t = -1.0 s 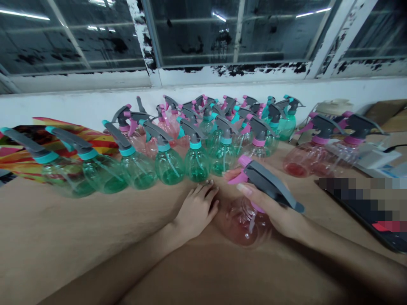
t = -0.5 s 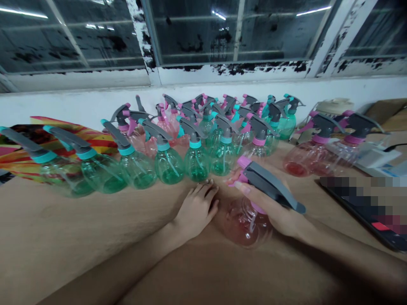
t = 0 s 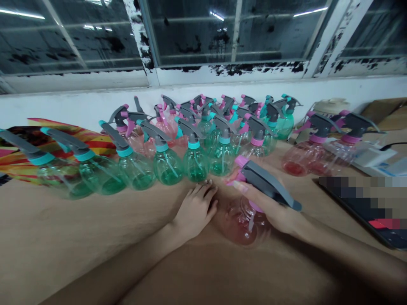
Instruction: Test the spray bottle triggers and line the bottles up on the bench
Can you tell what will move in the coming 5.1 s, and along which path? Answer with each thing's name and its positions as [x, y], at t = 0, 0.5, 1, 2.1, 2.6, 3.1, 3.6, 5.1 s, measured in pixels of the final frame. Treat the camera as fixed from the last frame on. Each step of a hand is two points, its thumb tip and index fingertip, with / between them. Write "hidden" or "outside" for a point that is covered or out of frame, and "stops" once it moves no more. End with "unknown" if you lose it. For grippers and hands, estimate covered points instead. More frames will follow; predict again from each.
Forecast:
pink spray bottle with grey trigger head: [248, 210] [251, 210] [292, 175] [281, 148] stops
pink spray bottle with grey trigger head: [306, 151] [306, 151] [306, 151] [306, 151] [309, 147] [318, 182] [278, 211] [254, 204]
right hand: [234, 186]/[238, 191] [239, 221]/[243, 201] [291, 178]/[296, 172] [318, 140]/[319, 142] [318, 130]/[315, 134] [330, 172]/[326, 166] [281, 214]/[286, 194] [238, 190]/[232, 185]

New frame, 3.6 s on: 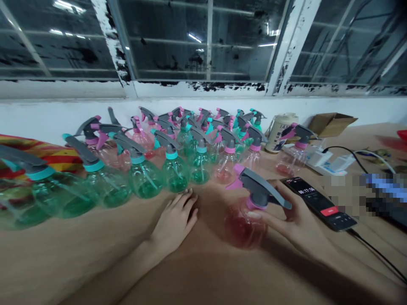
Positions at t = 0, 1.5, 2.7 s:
pink spray bottle with grey trigger head: [249, 213] [226, 208] [227, 202]
right hand: [250, 216]/[254, 197] [211, 198]/[206, 194] [212, 189]/[211, 187]

